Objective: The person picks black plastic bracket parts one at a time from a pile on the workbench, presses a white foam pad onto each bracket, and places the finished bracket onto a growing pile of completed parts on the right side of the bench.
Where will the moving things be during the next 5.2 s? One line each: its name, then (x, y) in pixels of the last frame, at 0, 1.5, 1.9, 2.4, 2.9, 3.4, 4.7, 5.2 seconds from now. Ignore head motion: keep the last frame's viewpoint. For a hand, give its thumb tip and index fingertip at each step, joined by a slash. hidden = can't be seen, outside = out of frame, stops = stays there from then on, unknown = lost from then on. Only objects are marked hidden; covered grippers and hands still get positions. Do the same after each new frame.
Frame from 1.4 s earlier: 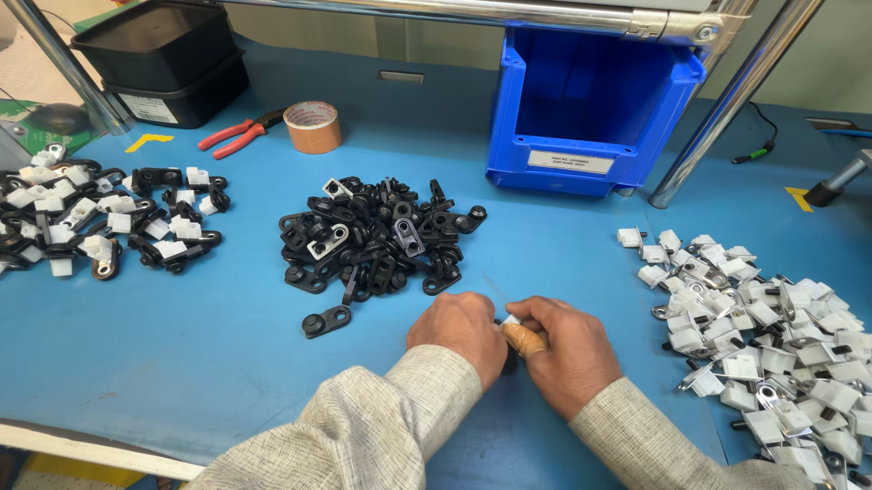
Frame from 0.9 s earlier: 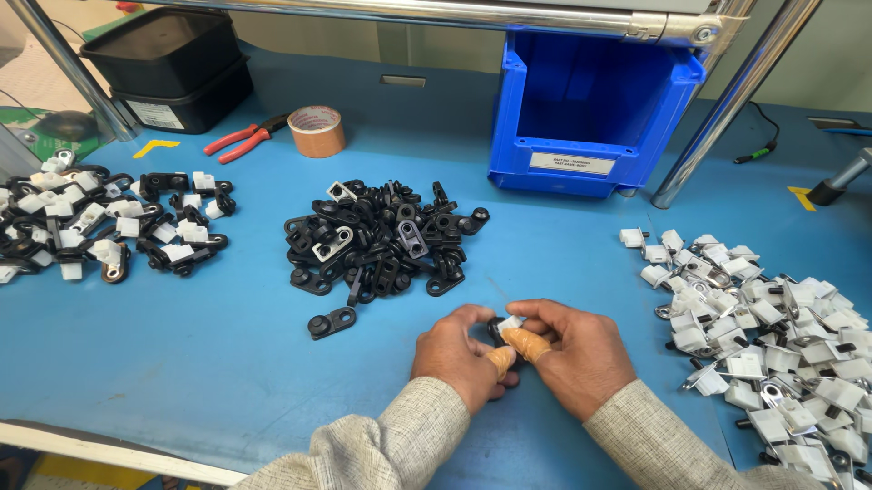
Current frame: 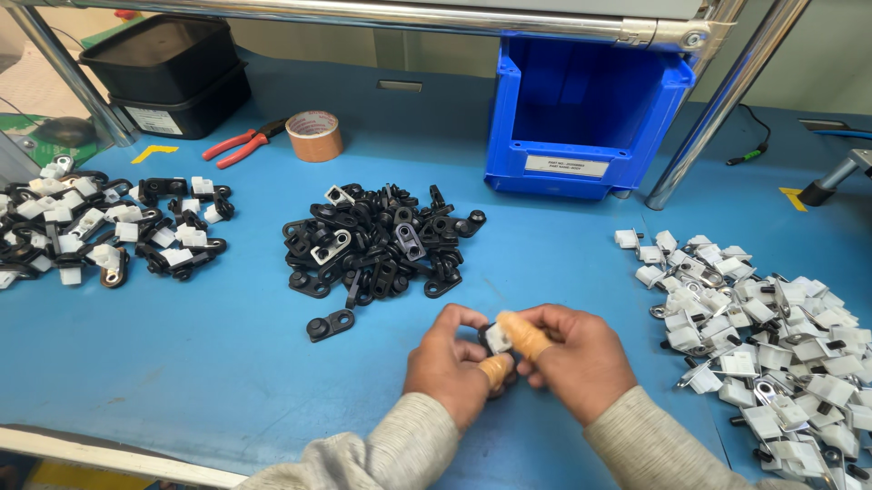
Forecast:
black plastic bracket: (488, 339) (499, 356) (496, 355) (495, 353) (505, 364) (514, 343) (511, 329) (517, 334)
white pad with metal tab: (499, 339) (502, 357) (499, 358) (495, 353) (498, 359) (505, 349) (513, 332) (520, 338)
left hand: (507, 359)/(489, 328) (507, 373)/(501, 347) (507, 373)/(497, 348) (504, 366)/(486, 345) (510, 364)/(504, 350) (510, 342)/(510, 355) (515, 333)/(514, 345) (519, 341)/(519, 354)
right hand: (512, 335)/(504, 325) (532, 362)/(523, 364) (522, 356)/(518, 370) (528, 357)/(518, 362) (523, 346)/(518, 358) (529, 345)/(526, 348) (533, 343)/(522, 349) (536, 333)/(532, 352)

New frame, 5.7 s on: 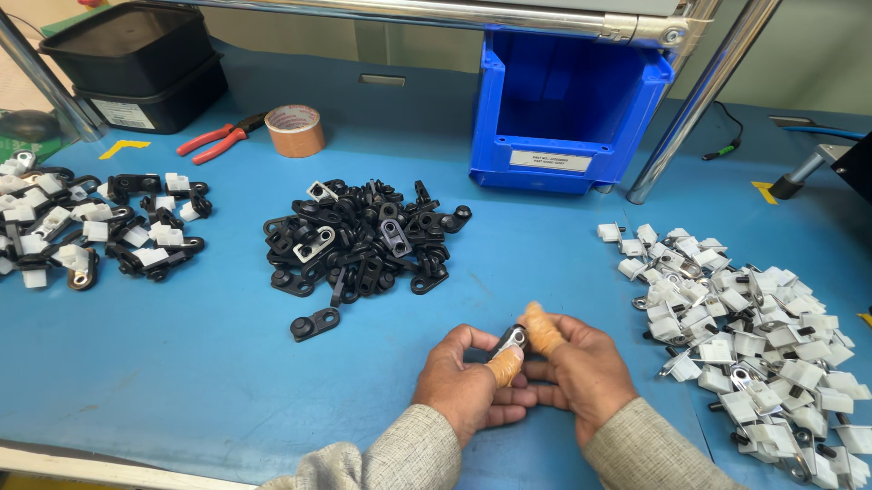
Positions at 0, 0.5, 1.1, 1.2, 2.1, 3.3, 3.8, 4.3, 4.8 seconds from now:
black plastic bracket: (510, 342) (518, 350) (515, 340) (510, 333) (501, 329) (498, 324) (517, 331) (502, 337) (484, 356)
white pad with metal tab: (511, 347) (516, 358) (516, 344) (508, 336) (504, 333) (497, 323) (515, 336) (509, 340) (472, 344)
left hand: (513, 349)/(502, 349) (523, 359)/(508, 362) (512, 349)/(504, 351) (508, 334)/(497, 349) (507, 343)/(500, 341) (494, 328)/(491, 339) (517, 338)/(507, 339) (517, 361)/(504, 338) (474, 361)/(472, 339)
right hand: (541, 331)/(525, 328) (544, 316)/(531, 335) (545, 318)/(526, 327) (549, 301)/(536, 333) (522, 328)/(518, 336) (517, 394)/(501, 372) (534, 344)/(521, 315) (533, 323)/(520, 317) (556, 367)/(553, 350)

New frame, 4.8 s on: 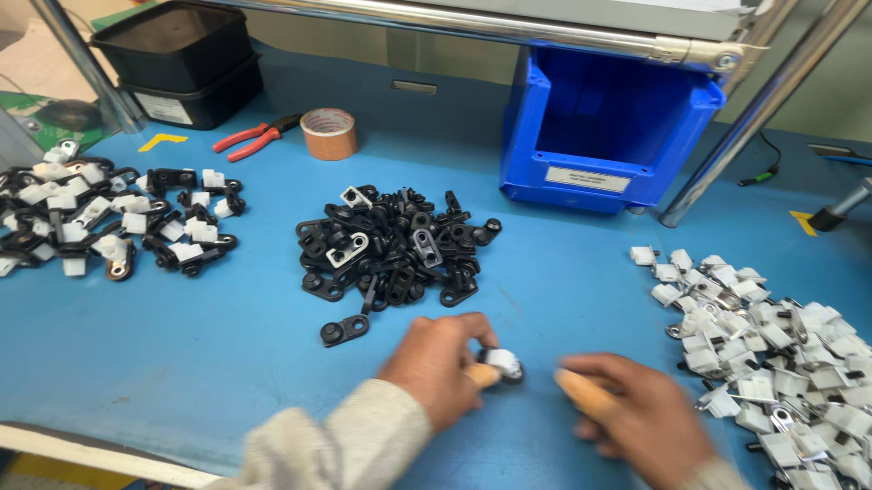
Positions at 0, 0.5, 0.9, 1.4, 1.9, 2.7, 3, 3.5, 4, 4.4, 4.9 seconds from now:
black plastic bracket: (505, 373) (225, 250) hidden hidden hidden hidden hidden hidden hidden hidden hidden
white pad with metal tab: (501, 362) (217, 237) (170, 209) stops
black plastic bracket: (345, 329) (345, 329) (345, 329) (365, 320) (473, 364) (503, 361) (535, 376) (527, 374) (525, 375) (520, 356) (526, 375)
white pad with metal tab: (719, 402) (710, 389) (689, 387) (645, 367) (581, 353) (560, 346) (544, 349) (534, 361) (530, 356) (530, 346) (530, 345)
left hand: (495, 377)/(493, 354) (208, 243)/(214, 225) (302, 276)/(293, 263) (340, 329)/(365, 316) (465, 365)/(475, 343) (492, 349)/(478, 344) (516, 369)/(506, 358) (502, 367)/(490, 387) (498, 357)/(492, 365) (537, 369)/(494, 383) (501, 354)/(504, 370)
right hand: (575, 387)/(572, 370) (688, 396)/(698, 380) (679, 386)/(694, 369) (619, 368)/(639, 346) (587, 374)/(598, 354) (555, 362)/(564, 334) (538, 369)/(548, 335) (545, 389)/(538, 352) (535, 373)/(522, 338) (528, 357)/(525, 331) (534, 357)/(524, 332)

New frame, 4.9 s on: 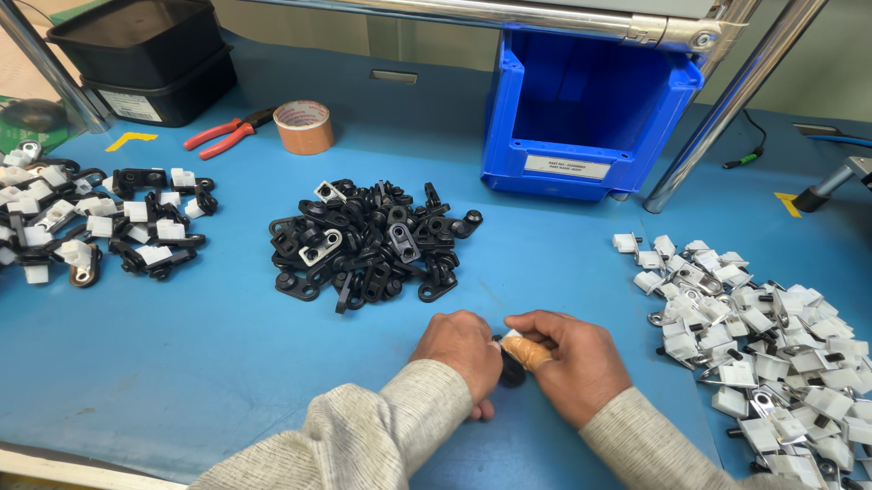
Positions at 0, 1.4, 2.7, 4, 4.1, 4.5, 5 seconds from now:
black plastic bracket: (510, 367) (488, 348) (502, 349) (514, 362) (523, 353) (525, 340) (516, 332)
white pad with metal tab: (511, 338) (493, 347) (502, 352) (510, 364) (519, 353) (527, 341) (516, 335)
left hand: (487, 346)/(491, 362) (515, 373)/(496, 336) (515, 378)/(503, 342) (520, 363)/(511, 349) (505, 355)/(509, 352) (524, 337)/(520, 352) (514, 333)/(513, 346)
right hand: (521, 348)/(511, 323) (506, 347)/(513, 338) (527, 375)/(518, 366) (536, 335)/(528, 351) (554, 321)/(536, 341) (544, 342)/(533, 346) (548, 328)/(527, 341)

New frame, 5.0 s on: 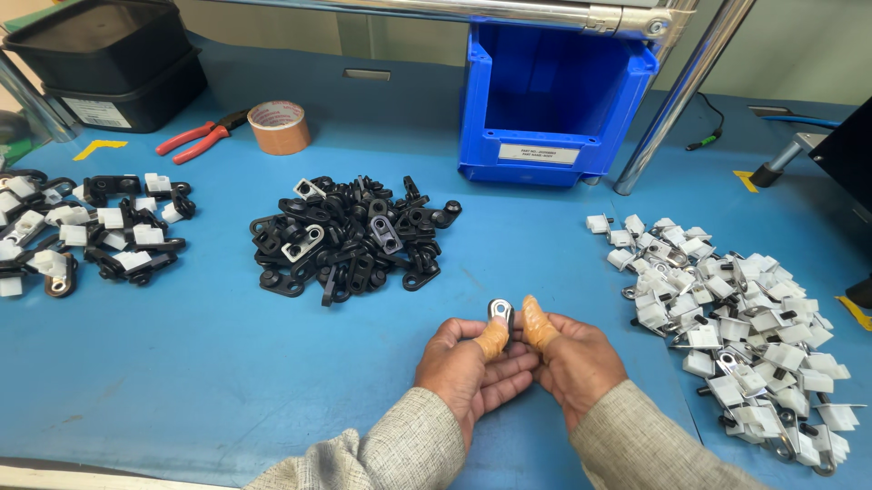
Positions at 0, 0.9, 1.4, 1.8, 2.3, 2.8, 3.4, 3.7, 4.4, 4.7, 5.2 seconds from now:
black plastic bracket: (500, 317) (511, 334) (519, 340) (505, 333) (501, 324) (507, 326) (500, 325) (501, 326) (497, 342) (315, 295) (109, 217)
white pad with metal tab: (500, 320) (511, 338) (516, 347) (511, 336) (503, 327) (508, 330) (500, 324) (498, 322) (505, 337) (302, 283) (97, 204)
left hand: (498, 318)/(499, 330) (511, 339)/(502, 344) (519, 352)/(504, 350) (515, 341)/(498, 346) (495, 328)/(491, 340) (505, 334)/(498, 341) (500, 320)/(497, 340) (498, 320)/(495, 339) (497, 352)/(495, 330) (299, 298)/(297, 275) (108, 213)/(99, 175)
right hand: (531, 312)/(511, 326) (530, 311)/(522, 331) (542, 303)/(527, 322) (519, 314)/(516, 326) (517, 362)/(516, 326) (526, 335)/(518, 330) (507, 381)/(513, 338) (530, 377)/(526, 349) (537, 340)/(524, 331) (655, 324)/(658, 290) (635, 321)/(645, 290)

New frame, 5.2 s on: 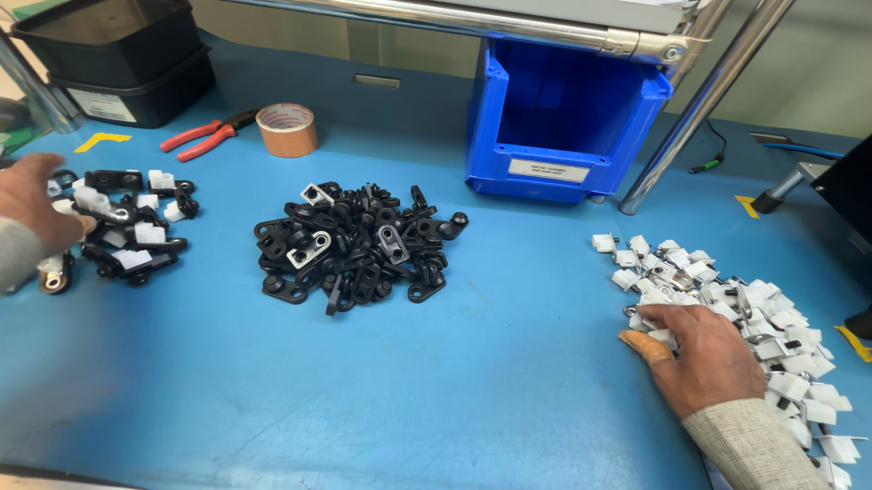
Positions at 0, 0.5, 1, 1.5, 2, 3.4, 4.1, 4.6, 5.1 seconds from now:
black plastic bracket: hidden hidden (366, 312) (424, 346) (426, 359) (530, 383) (511, 371) (512, 356) (520, 373)
white pad with metal tab: hidden (654, 366) (634, 374) (624, 361) (598, 356) (537, 361) (525, 368) (526, 348) (523, 345)
left hand: (106, 207)/(98, 168) (360, 299)/(330, 267) (358, 330)/(349, 312) (424, 367)/(411, 347) (419, 363)/(420, 340) (513, 381)/(502, 397) (501, 352)/(503, 370) (520, 386)/(497, 383) (496, 360)/(505, 372)
right hand: (634, 341)/(645, 310) (718, 346)/(717, 311) (641, 395)/(631, 361) (606, 388)/(610, 341) (599, 378)/(598, 338) (547, 382)/(550, 338) (539, 383)/(525, 351) (526, 358)/(526, 335) (535, 358)/(521, 333)

